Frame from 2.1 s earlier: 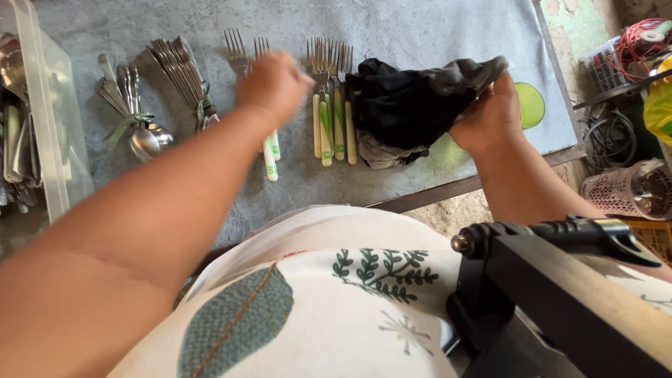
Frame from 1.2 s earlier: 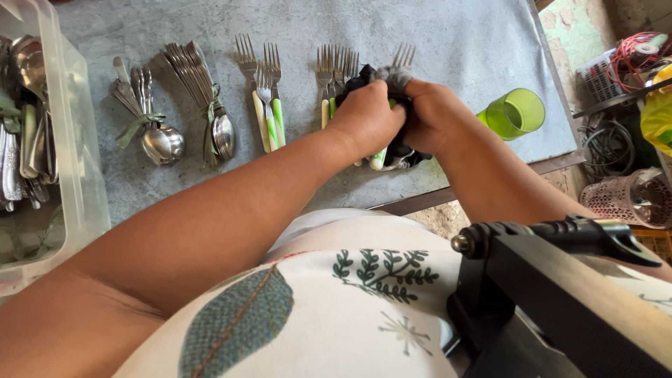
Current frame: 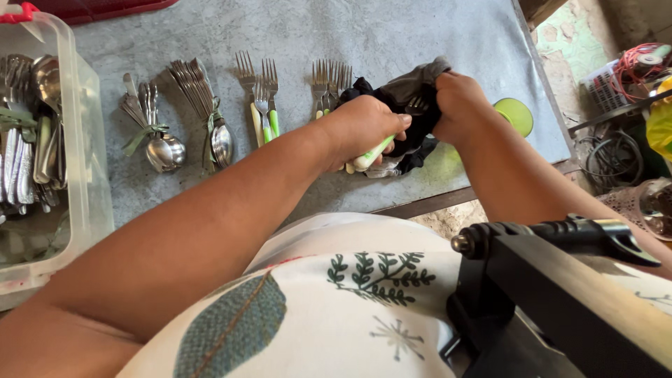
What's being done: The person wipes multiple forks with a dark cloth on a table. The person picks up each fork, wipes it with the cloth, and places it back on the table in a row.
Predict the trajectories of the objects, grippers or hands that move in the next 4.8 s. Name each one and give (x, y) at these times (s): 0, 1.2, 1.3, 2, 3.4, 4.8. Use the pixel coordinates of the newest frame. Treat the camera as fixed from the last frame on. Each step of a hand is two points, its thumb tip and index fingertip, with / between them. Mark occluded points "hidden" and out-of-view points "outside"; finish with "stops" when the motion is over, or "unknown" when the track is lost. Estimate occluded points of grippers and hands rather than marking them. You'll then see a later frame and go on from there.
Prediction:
black and grey cloth: (407, 113) (380, 128) (379, 126) (377, 123) (384, 141) (373, 119)
fork with green and white handle: (391, 136) (388, 103) (388, 99) (375, 88) (337, 108) (392, 113)
left hand: (408, 120)/(400, 143) (375, 142)/(361, 148) (374, 143)/(361, 148) (391, 137)/(382, 170) (312, 108)/(317, 104) (402, 149)/(392, 160)
right hand: (434, 80)/(419, 76) (394, 84)/(383, 87) (391, 86)/(392, 90) (392, 85)/(357, 90) (395, 108)/(382, 118) (397, 90)/(378, 92)

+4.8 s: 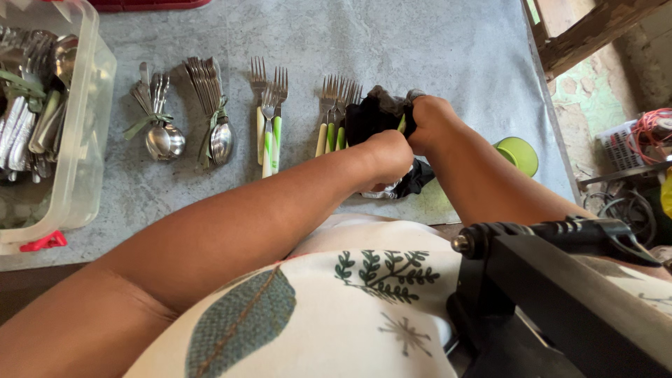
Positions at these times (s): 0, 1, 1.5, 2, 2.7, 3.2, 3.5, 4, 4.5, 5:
black and grey cloth: (384, 126) (390, 124) (384, 127) (398, 135) (427, 122) (438, 120) (436, 124) (408, 140) (398, 140) (406, 135)
fork with green and white handle: (403, 122) (418, 124) (413, 134) (411, 128) (318, 90) (274, 110) (277, 95) stops
fork with cream handle: (323, 126) (323, 126) (323, 126) (323, 126) (323, 126) (323, 126) (323, 126) (334, 126) (399, 114) (403, 133)
left hand: (410, 154)/(399, 165) (409, 152)/(397, 172) (410, 156)/(398, 179) (409, 142)/(385, 150) (309, 93)/(316, 94) (269, 118)/(278, 125) (333, 136)/(329, 122) (328, 136)/(319, 125) (395, 134)/(387, 121) (401, 139)/(391, 136)
right hand: (410, 102)/(393, 101) (425, 97)/(412, 100) (413, 112)/(406, 121) (427, 101)/(416, 109) (535, 66)/(490, 64) (506, 80)/(496, 68) (480, 91)/(452, 78) (442, 114)/(417, 109) (401, 109)/(384, 109) (414, 123)/(401, 117)

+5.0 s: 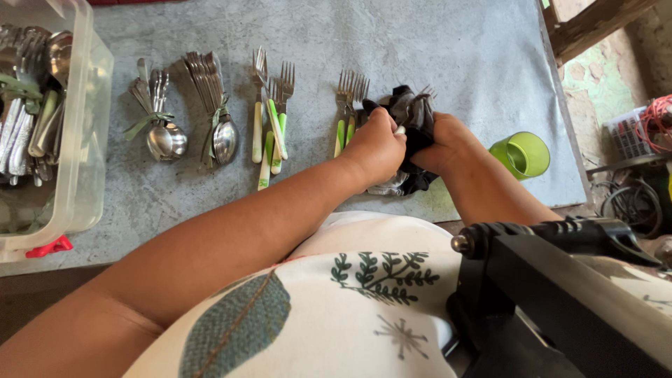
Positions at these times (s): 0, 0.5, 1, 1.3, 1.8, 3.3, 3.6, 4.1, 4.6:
black and grey cloth: (410, 128) (411, 124) (406, 127) (418, 123) (408, 110) (414, 110) (421, 105) (413, 107) (405, 105)
fork with cream handle: (403, 127) (406, 124) (399, 131) (404, 123) (399, 102) (414, 103) (412, 97) (410, 95) (407, 91)
left hand: (404, 132)/(394, 130) (409, 132)/(397, 127) (403, 139)/(392, 136) (403, 138)/(396, 138) (402, 115)/(402, 135) (412, 136)/(410, 150) (406, 125)/(405, 140) (407, 121)/(406, 148) (397, 114)/(395, 145)
right hand: (417, 115)/(404, 110) (422, 106)/(405, 101) (418, 119)/(408, 118) (437, 104)/(431, 98) (425, 92)/(408, 90) (441, 73)/(435, 74) (455, 65)/(441, 68) (444, 83)/(429, 77) (434, 83)/(416, 77)

